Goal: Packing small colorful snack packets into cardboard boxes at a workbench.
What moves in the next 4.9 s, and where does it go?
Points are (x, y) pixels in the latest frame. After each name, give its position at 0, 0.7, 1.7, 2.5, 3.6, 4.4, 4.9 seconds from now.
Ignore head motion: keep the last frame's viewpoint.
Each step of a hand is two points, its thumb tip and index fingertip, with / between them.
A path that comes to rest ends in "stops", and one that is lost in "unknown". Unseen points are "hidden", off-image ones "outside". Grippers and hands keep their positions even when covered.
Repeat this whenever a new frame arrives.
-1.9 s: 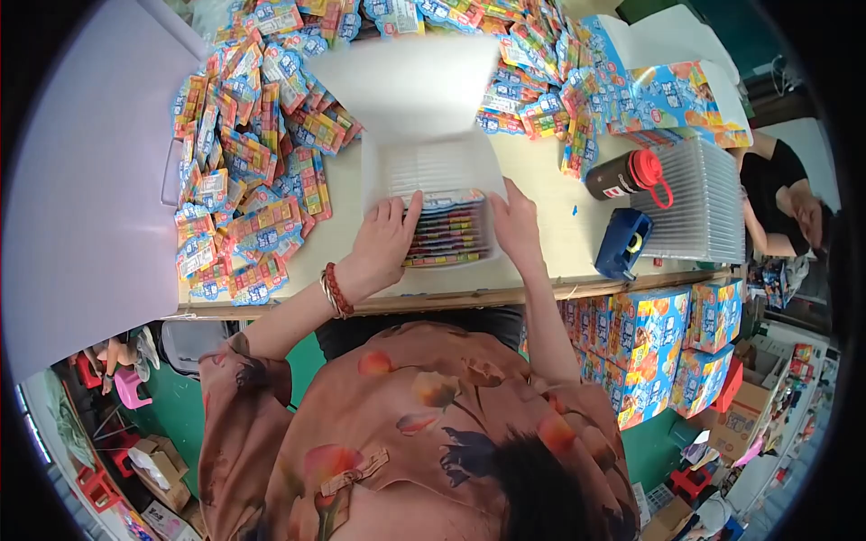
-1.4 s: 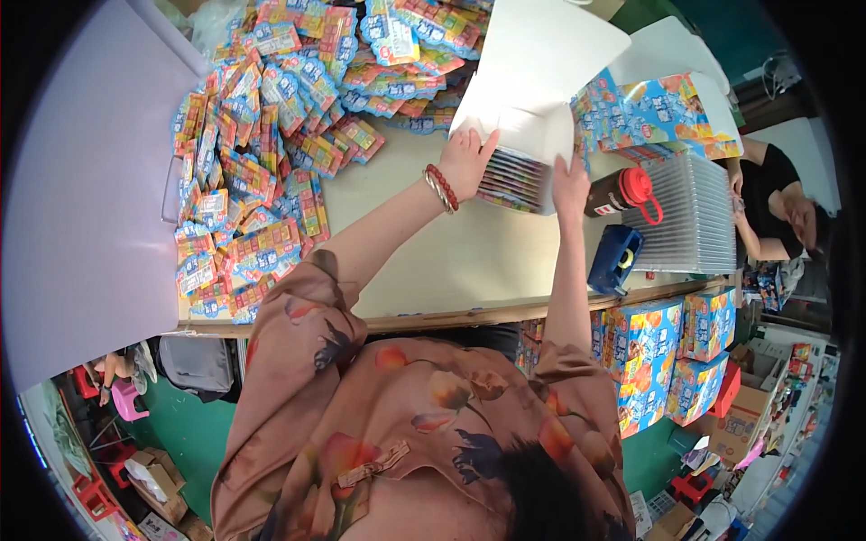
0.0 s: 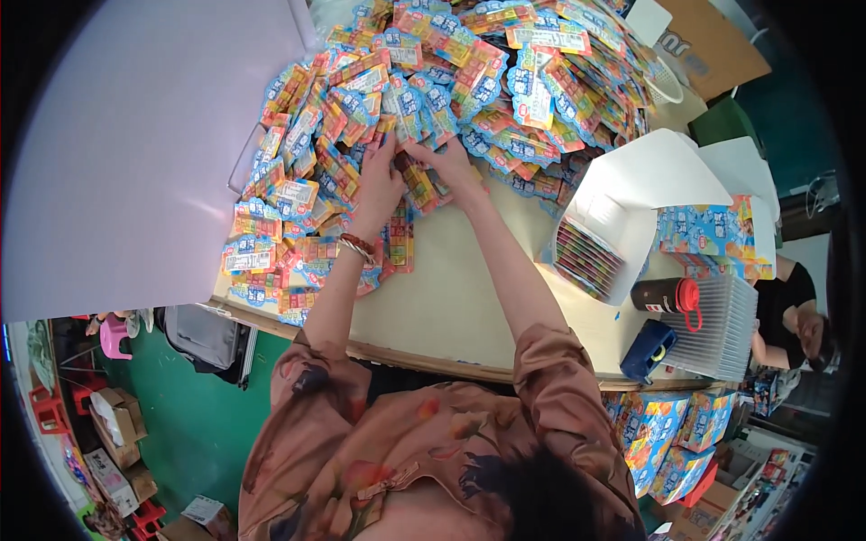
stack of colorful snack packets: (422, 169) (428, 153) (452, 228) (424, 261) (432, 305) (441, 327) (440, 328)
colorful snack packet: hidden hidden hidden (470, 271) (522, 280) hidden hidden
left hand: (390, 172)/(386, 129) (442, 202)/(407, 166) (416, 263)/(388, 227) (447, 303)/(390, 247) (410, 339)/(412, 279) (430, 356)/(406, 286) (427, 351)/(388, 284)
right hand: (411, 145)/(421, 135) (431, 136)/(453, 129) (478, 247)/(501, 235) (437, 316)/(451, 271) (522, 296)/(531, 275) (476, 332)/(479, 324) (483, 297)/(470, 303)

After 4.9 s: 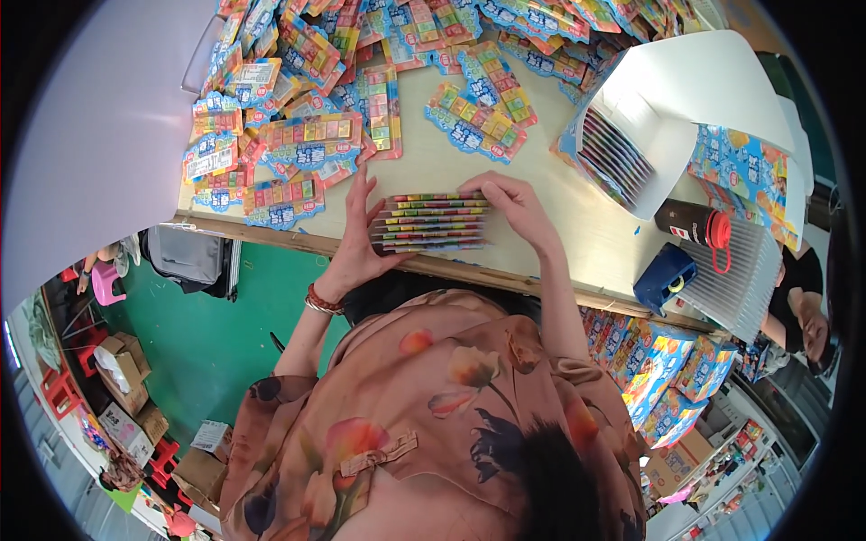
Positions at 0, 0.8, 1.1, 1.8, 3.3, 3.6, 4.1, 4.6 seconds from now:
stack of colorful snack packets: (430, 223) (440, 218) (439, 217) (442, 217) (448, 202) stops
pair of colorful snack packets: (482, 108) (478, 110) (485, 105) (485, 150) hidden hidden hidden hidden
left hand: (415, 250)/(366, 171) (425, 245)/(414, 186) (425, 244)/(414, 185) (428, 243)/(418, 183) (421, 240)/(399, 145) (422, 242)/(397, 149) (421, 241)/(397, 147) (420, 243)/(403, 152)
right hand: (483, 188)/(467, 194) (458, 129)/(469, 101) (468, 92)/(492, 78) (504, 156)/(506, 122) (514, 206)/(518, 156) (509, 212)/(502, 173) (492, 209)/(508, 171) (491, 213)/(511, 174)

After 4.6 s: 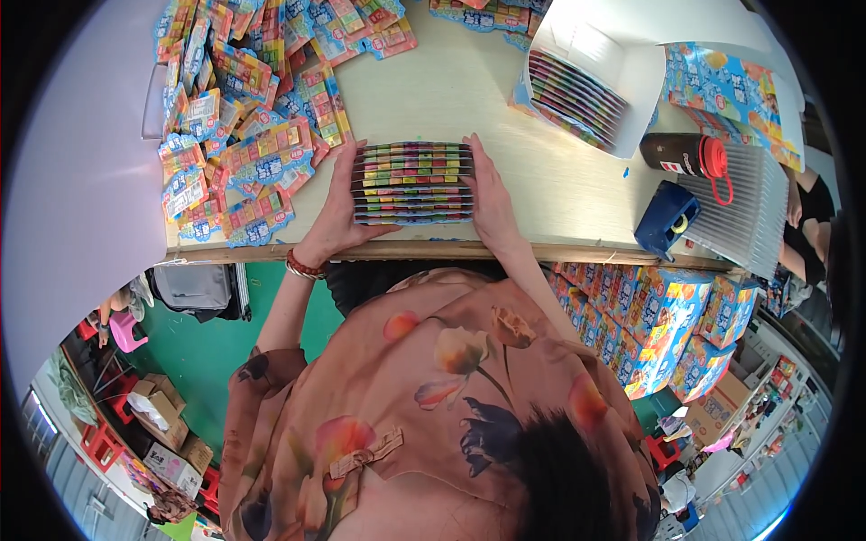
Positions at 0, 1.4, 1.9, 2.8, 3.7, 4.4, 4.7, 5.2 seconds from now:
blue printed cardboard box with white interior: (591, 84) (591, 84) (591, 84) (591, 84) (591, 84) (593, 69) (560, 112) (519, 132)
stack of colorful snack packets: (413, 183) (411, 182) (574, 83) (598, 43) (588, 42) (592, 42) (565, 77) (535, 93)
left hand: (397, 228)/(357, 142) (397, 222)/(368, 150) (525, 113)/(547, 12) (568, 57)/outside (544, 45)/(597, 4) (527, 34)/outside (483, 93)/(513, 34) (473, 167)/(491, 120)
right hand: (464, 182)/(473, 138) (444, 223)/(470, 140) (572, 146)/(666, 82) (632, 99)/(673, 85) (625, 35)/(617, 28) (635, 85)/(662, 73) (605, 146)/(622, 121) (518, 144)/(514, 132)

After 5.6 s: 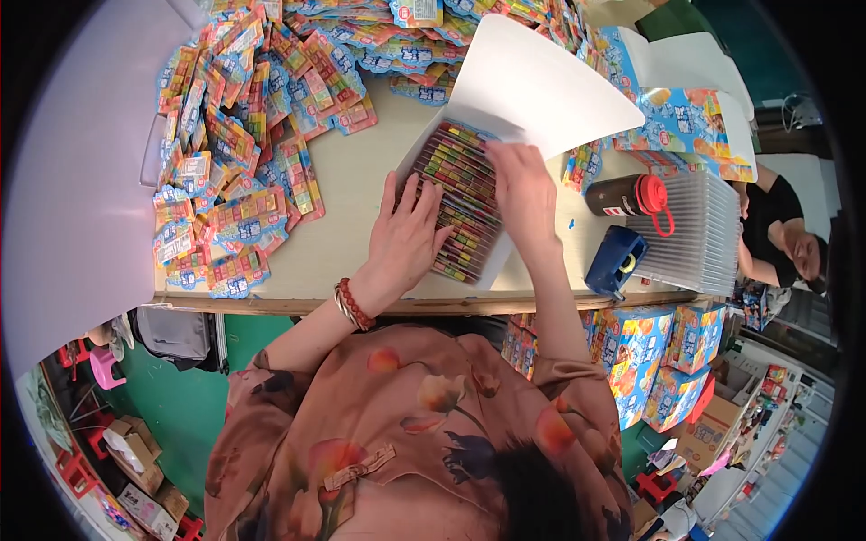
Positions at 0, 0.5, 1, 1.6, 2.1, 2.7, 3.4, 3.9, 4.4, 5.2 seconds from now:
blue printed cardboard box with white interior: (457, 200) (457, 201) (461, 205) (440, 199) (441, 202) (437, 204) (419, 190) (417, 189) (429, 185) (456, 180)
stack of colorful snack packets: (467, 162) (471, 166) (472, 174) (463, 180) (463, 180) (463, 187) (447, 167) (448, 165) (457, 161) (467, 148)
left hand: (449, 225)/(443, 178) (480, 194)/(468, 144) (381, 210)/(372, 180) (374, 202)/(389, 163) (380, 183)/(386, 154) (375, 183)/(378, 154) (409, 277)/(429, 247) (406, 278)/(418, 245) (414, 276)/(427, 245) (434, 109)/(435, 89)
right hand: (498, 167)/(490, 150) (498, 149)/(487, 135) (446, 121)/(445, 119) (455, 135)/(457, 131) (404, 153)/(402, 142) (454, 167)/(448, 152) (455, 235)/(466, 229) (460, 225)/(473, 202) (449, 227)/(496, 204) (514, 137)/(521, 130)

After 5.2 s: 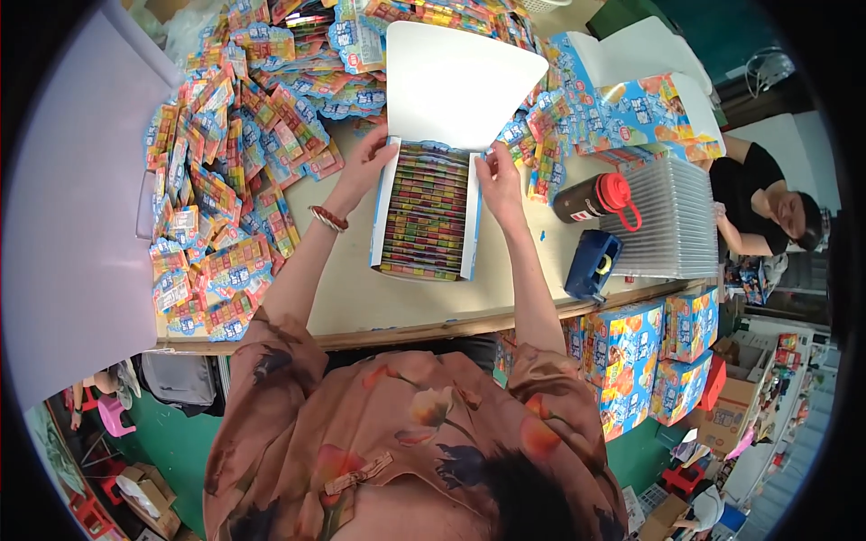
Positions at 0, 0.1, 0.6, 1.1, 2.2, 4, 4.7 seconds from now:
left hand: (396, 145)/(397, 125) (400, 145)/(403, 128) (381, 195)/(394, 169) (385, 277)/(389, 230) (383, 260)/(396, 236) (392, 236)/(398, 217) (386, 247)/(397, 229)
right hand: (476, 161)/(482, 153) (479, 161)/(484, 152) (481, 233)/(471, 205) (463, 281)/(468, 231) (488, 272)/(494, 259) (425, 250)/(416, 246) (480, 255)/(506, 214)

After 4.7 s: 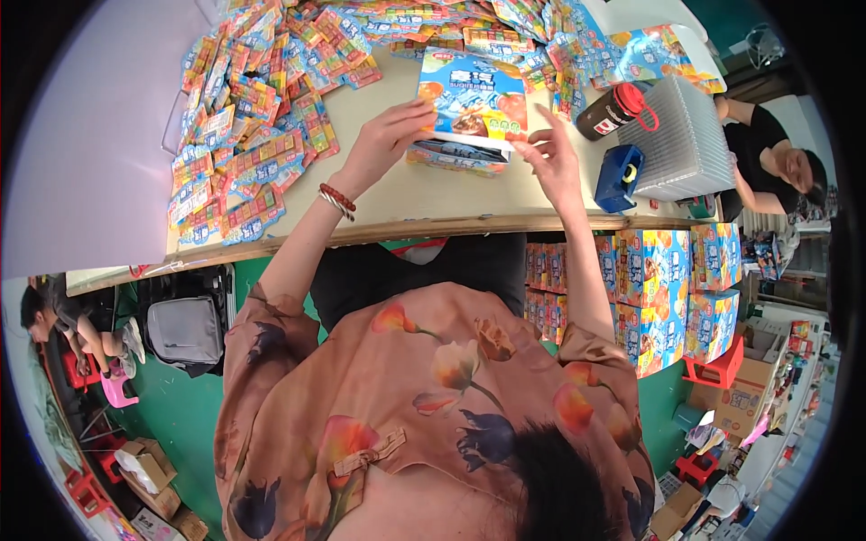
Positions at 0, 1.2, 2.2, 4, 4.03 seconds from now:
left hand: (422, 135)/(434, 116) (434, 166)/(462, 149) (442, 174)/(469, 159) (476, 182)/(488, 161) (476, 182)/(490, 159)
right hand: (513, 146)/(534, 111) (485, 181)/(481, 160) (631, 224)/(622, 231) (553, 187)/(544, 181) (557, 177)/(547, 173)

